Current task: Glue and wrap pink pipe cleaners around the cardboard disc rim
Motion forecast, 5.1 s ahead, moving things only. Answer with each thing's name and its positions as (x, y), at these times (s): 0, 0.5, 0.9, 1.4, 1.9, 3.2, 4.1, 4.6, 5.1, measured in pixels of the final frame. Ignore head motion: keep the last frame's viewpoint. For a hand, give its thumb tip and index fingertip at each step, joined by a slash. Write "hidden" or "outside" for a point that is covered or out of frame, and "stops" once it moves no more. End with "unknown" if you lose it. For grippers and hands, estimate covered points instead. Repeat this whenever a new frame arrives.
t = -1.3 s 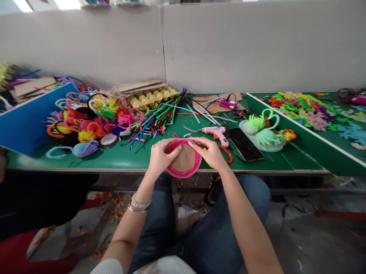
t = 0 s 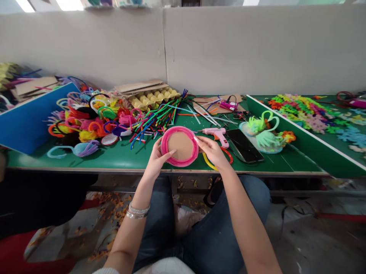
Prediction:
left hand: (175, 151)/(165, 136) (177, 152)/(167, 138) (167, 148)/(168, 141) (163, 150)/(163, 145) (168, 153)/(169, 146) (164, 149)/(165, 141) (161, 154)/(159, 146) (173, 164)/(169, 153) (174, 165)/(174, 161)
right hand: (197, 140)/(192, 137) (194, 143)/(191, 138) (193, 143)/(190, 140) (200, 137)/(194, 133) (201, 137)/(199, 130) (200, 137)/(198, 129) (187, 146)/(186, 146) (175, 160)/(176, 164) (175, 157)/(176, 167)

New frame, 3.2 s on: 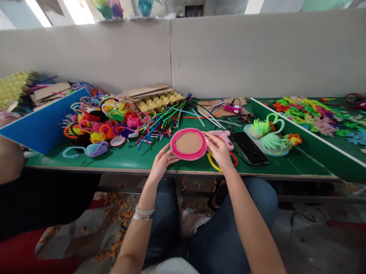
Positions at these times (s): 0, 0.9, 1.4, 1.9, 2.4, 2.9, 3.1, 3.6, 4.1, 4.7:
cardboard disc with pink rim: (189, 144) (181, 152) stops
left hand: (171, 151)/(171, 143) (168, 155)/(166, 148) (179, 165)/(175, 154) (180, 166)/(180, 163) (170, 162)/(175, 160) (156, 148)/(160, 151) (164, 148)/(169, 146) (173, 138)/(174, 151) (162, 83)/(158, 89) (175, 123)/(176, 114)
right hand: (205, 140)/(203, 132) (192, 148)/(192, 148) (182, 161)/(182, 165) (182, 158)/(182, 168) (186, 153)/(189, 167) (190, 151)/(186, 157) (188, 154)/(192, 163) (174, 145)/(173, 151) (180, 121)/(181, 120) (180, 120)/(181, 116)

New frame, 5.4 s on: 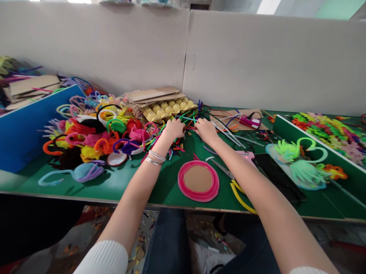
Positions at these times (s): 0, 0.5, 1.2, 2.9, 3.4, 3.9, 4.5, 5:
long pink pipe cleaner: hidden hidden hidden (189, 126) (200, 121) (193, 133) (244, 147) (207, 272)
left hand: (184, 134)/(185, 128) (187, 138)/(190, 131) (205, 130)/(200, 127) unknown
right hand: (196, 130)/(196, 129) (202, 122)/(201, 123) (200, 123)/(200, 125) (168, 152)/(167, 151) (189, 133)/(188, 134) (176, 159)/(175, 161) (314, 210)/(266, 192) outside

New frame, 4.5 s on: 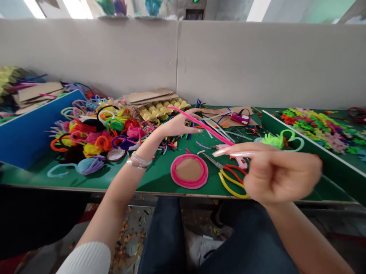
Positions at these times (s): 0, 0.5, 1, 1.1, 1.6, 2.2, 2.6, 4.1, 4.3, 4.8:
cardboard disc with pink rim: (189, 170) (189, 170) (189, 170) (189, 170) (190, 171) (180, 162) (174, 169) (192, 174) stops
long pink pipe cleaner: (205, 127) (182, 223) (302, 260) (283, 244) (280, 240) (278, 242) (246, 213) (153, 178) (160, 169) (173, 155)
pink hot glue gun: (238, 155) (238, 155) (238, 155) (238, 155) (238, 155) (238, 155) (238, 155) (233, 151) stops
left hand: (201, 132)/(205, 114) (143, 177)/(147, 191) (184, 200)/(184, 186) (199, 200)/(198, 181) (205, 189)/(197, 171) (186, 174)/(190, 159) (172, 184)/(178, 172) (156, 166)/(159, 151) (175, 162)/(170, 155) (188, 169)/(177, 163)
right hand: (244, 163)/(221, 159) (253, 270)/(242, 271) outside/(328, 210) (270, 166)/(260, 177) (238, 167)/(232, 177) (226, 171)/(224, 180) (195, 159)/(192, 163) (229, 152)/(243, 149) (227, 156)/(241, 152) (232, 154)/(241, 152)

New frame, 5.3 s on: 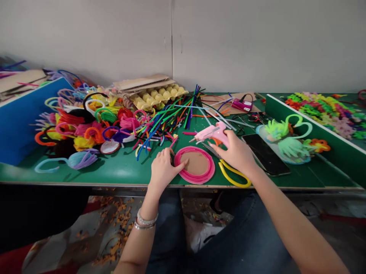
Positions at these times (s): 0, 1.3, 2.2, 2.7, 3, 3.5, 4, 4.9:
pink hot glue gun: (214, 134) (203, 140) (209, 139) (213, 139) (214, 139) (214, 139) (220, 141) (229, 148)
right hand: (212, 145)/(221, 135) (210, 148)/(209, 143) (219, 147)/(216, 142) (224, 147)/(219, 140) (224, 146)/(221, 140) (219, 149)/(221, 140) (229, 150)/(225, 141) (240, 156)/(234, 148)

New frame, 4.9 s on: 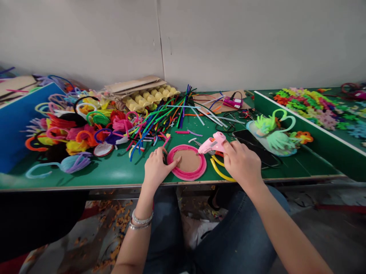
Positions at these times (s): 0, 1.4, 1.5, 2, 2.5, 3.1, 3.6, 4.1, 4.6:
pink hot glue gun: (216, 143) (215, 146) (215, 146) (216, 151) (215, 152) (216, 148) (217, 144) (217, 144) (230, 138)
left hand: (179, 158)/(167, 155) (179, 159)/(166, 155) (179, 158)/(166, 155) (179, 158)/(166, 154) (178, 159)/(166, 154) (179, 158)/(166, 155) (178, 158)/(166, 155) (178, 158)/(166, 155) (172, 152)/(165, 152)
right hand: (228, 150)/(223, 144) (229, 153)/(224, 145) (229, 153)/(225, 146) (230, 156)/(226, 152) (221, 161)/(226, 155) (230, 154)/(224, 149) (224, 152)/(227, 144) (230, 149)/(226, 143) (227, 151)/(238, 139)

